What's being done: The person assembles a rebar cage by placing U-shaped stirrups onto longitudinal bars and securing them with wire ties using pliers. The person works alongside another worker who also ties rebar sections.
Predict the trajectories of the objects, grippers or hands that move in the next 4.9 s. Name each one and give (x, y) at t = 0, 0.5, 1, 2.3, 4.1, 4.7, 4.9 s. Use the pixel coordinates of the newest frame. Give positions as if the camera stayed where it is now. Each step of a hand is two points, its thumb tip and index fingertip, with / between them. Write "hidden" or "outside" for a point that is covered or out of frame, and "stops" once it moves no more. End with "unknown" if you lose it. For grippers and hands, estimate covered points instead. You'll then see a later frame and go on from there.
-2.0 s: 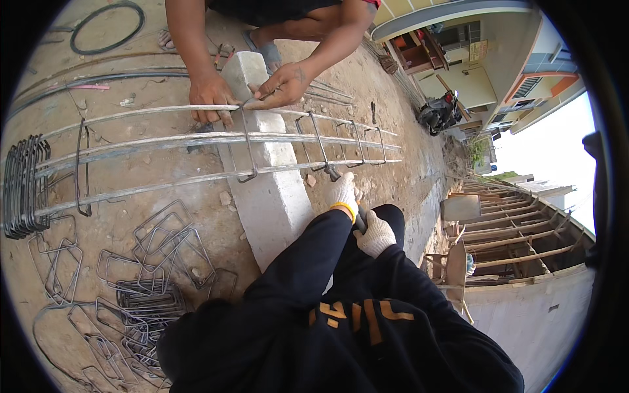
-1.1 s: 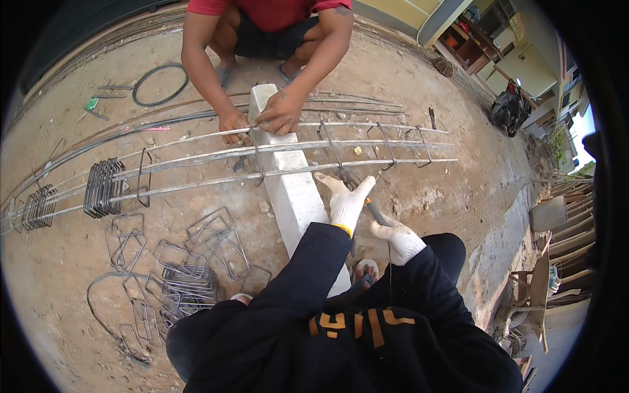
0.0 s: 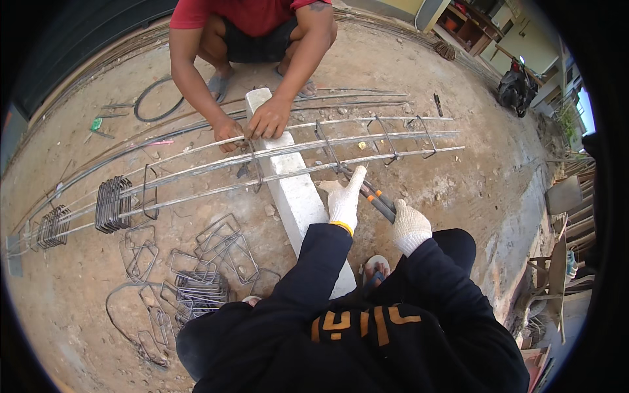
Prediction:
pliers with orange and grey handles: (370, 194) (368, 198) (370, 199) (368, 195) (396, 190) (367, 206) (367, 206)
length of thin tie wire: hidden hidden hidden hidden (399, 238) (387, 229) (386, 234)
left hand: (359, 170)/(324, 181) (375, 186)/(375, 193) (370, 186)/(379, 189) (349, 181)/(375, 184) (376, 205)/(380, 210) (361, 180)/(360, 187) (347, 177)/(352, 181)
right hand: (392, 218)/(398, 212) (375, 224)/(379, 228) (382, 224)/(384, 207) (380, 227)/(375, 234) (412, 205)/(413, 188) (353, 171)/(349, 157) (351, 170)/(346, 160)

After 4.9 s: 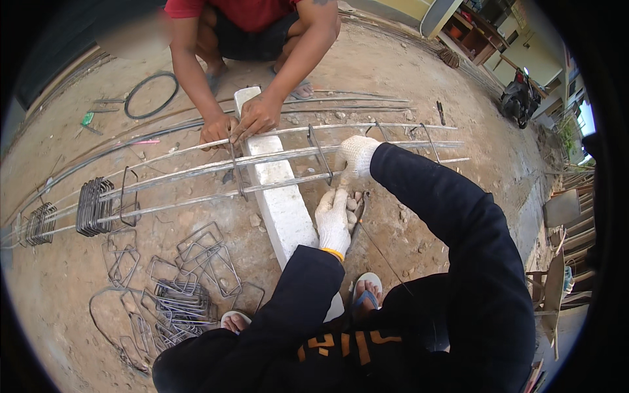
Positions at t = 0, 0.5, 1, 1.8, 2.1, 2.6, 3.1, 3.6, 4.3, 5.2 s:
pliers with orange and grey handles: (358, 211) (358, 211) (358, 211) (358, 211) (358, 211) (366, 217) (375, 206) (368, 207) (364, 213) (368, 224)
length of thin tie wire: (380, 253) (356, 258) (332, 220) (375, 252) (367, 259) (343, 256) (358, 243) (382, 258) (389, 260) (390, 260)
left hand: (340, 189)/(347, 193) (324, 194)/(325, 197) (325, 196)/(317, 191) (345, 195)/(350, 200) (328, 197)/(332, 189) (301, 200)/(309, 200) (348, 214)/(340, 218) (357, 212)/(353, 223) (354, 211)/(357, 219) (345, 207)/(352, 209)
right hand: (346, 181)/(340, 169) (335, 188)/(334, 172) (326, 192)/(321, 190) (344, 191)/(349, 205) (345, 224)/(357, 223) (352, 223)/(356, 224) (388, 228)/(385, 215) (379, 219)/(374, 206) (371, 229)/(371, 210) (368, 234)/(360, 230)

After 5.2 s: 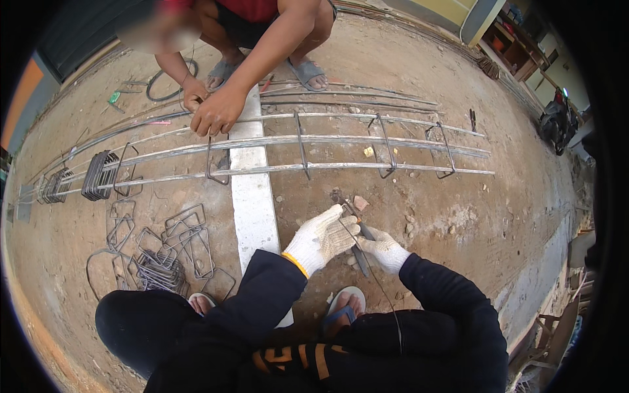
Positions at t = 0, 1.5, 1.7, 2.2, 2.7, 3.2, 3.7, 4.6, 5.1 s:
pliers with orange and grey handles: (358, 231) (342, 235) stops
length of thin tie wire: (374, 278) (339, 258) (333, 250) hidden hidden hidden (339, 228) (322, 271) (337, 257)
thin pale pink stick: hidden hidden hidden hidden hidden hidden (318, 218) (293, 172) (295, 168)
left hand: (331, 207)/(342, 212) (317, 279)/(306, 258) (318, 280)/(304, 275) (283, 263)/(292, 241) (301, 273)/(306, 262) (285, 263)/(301, 238) (264, 222)/(291, 198) (267, 181)/(270, 163) (277, 177)/(275, 164)
right hand: (358, 243)/(353, 237) (375, 260)/(358, 251) (373, 250)/(356, 238) (348, 97)/(347, 93) (316, 110)/(317, 106) (349, 99)/(347, 94) (339, 241)/(328, 214) (327, 273)/(322, 261) (329, 268)/(326, 254)

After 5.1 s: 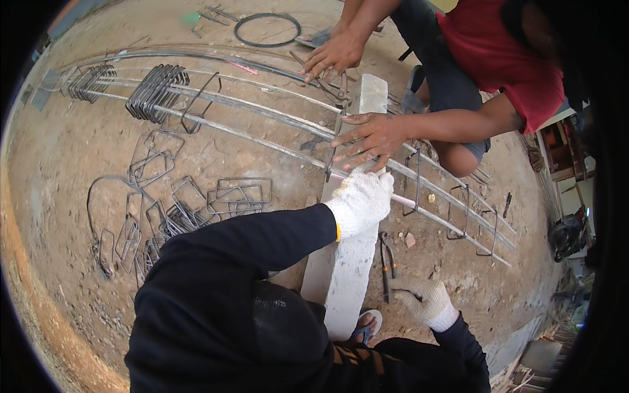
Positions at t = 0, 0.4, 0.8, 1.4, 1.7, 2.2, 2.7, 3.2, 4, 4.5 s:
length of thin tie wire: (405, 292) (434, 258) (374, 232) (241, 190) (239, 199) (237, 213) hidden hidden (283, 167) (310, 154)
thin pale pink stick: (398, 198) (307, 259) (290, 272) (265, 290) stops
left hand: (380, 199)/(381, 185) (314, 229)/(316, 203) (325, 176)/(319, 165) (236, 188)/(252, 189) (212, 174)/(219, 166) (201, 163)/(214, 145) (214, 156)/(229, 151) (209, 160)/(220, 153) (277, 183)/(283, 178) (308, 163)/(313, 170)
right hand: (396, 299)/(395, 285) (421, 274)/(406, 282) (376, 257)/(356, 281) (233, 210)/(241, 215) (220, 222)/(231, 214) (249, 237)/(250, 236) (277, 257)/(283, 248) (274, 266)/(272, 272) (321, 167)/(323, 150) (323, 127)/(324, 129)

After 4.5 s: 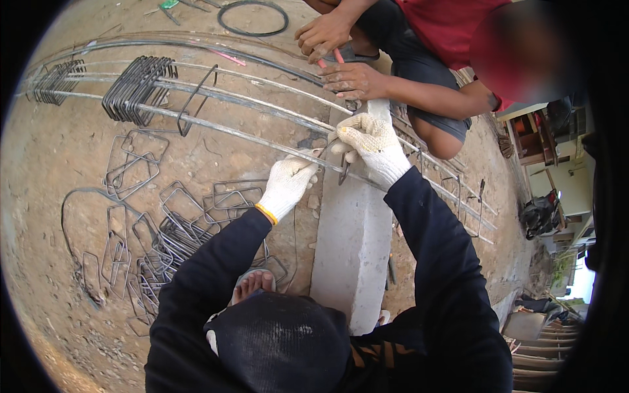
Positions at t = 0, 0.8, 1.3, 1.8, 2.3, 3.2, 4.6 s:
length of thin tie wire: (319, 155) (339, 165) (340, 166) (342, 176) (346, 178) (346, 173) (335, 180)
left hand: (315, 164)/(318, 170) (344, 177)/(345, 184) (345, 180)/(344, 188) (340, 180)/(340, 184) (342, 184)/(340, 186) (347, 181)/(340, 180) (332, 199)/(326, 199)
right hand: (339, 129)/(337, 131) (360, 154)/(356, 147) (362, 157)/(358, 153) (355, 213)/(341, 200) (370, 214)/(359, 202) (357, 180)/(358, 165) (348, 192)/(352, 191)

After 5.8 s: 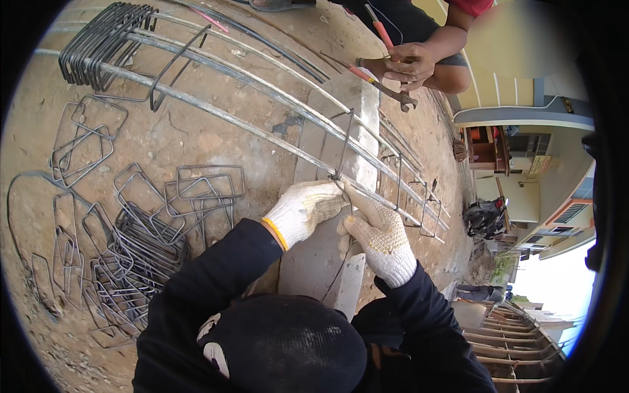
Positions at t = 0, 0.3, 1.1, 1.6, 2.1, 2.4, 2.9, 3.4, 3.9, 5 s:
pliers with orange and grey handles: hidden hidden hidden hidden (346, 241) (346, 241) (346, 241) (361, 254) (419, 307) (333, 262)
length of thin tie wire: (344, 257) (356, 176) (358, 175) (352, 192) (339, 191) (330, 190) (330, 190) (311, 177) (317, 176) (282, 183)
left hand: (330, 187)/(342, 187) (331, 181)/(341, 186) (311, 169)/(317, 177) (320, 161)/(335, 173) (338, 200)/(319, 187) (281, 251)/(265, 167) (362, 357)/(384, 369) (301, 162)/(276, 158) (326, 180)/(318, 192) (274, 245)/(279, 246)
right hand: (347, 223)/(346, 189) (400, 198)/(380, 171) (395, 195)/(385, 180) (334, 244)/(331, 232) (207, 261)/(194, 245) (337, 312)/(328, 301) (336, 253)/(346, 229) (355, 270)/(365, 261) (401, 354)/(402, 330) (315, 290)/(321, 268)

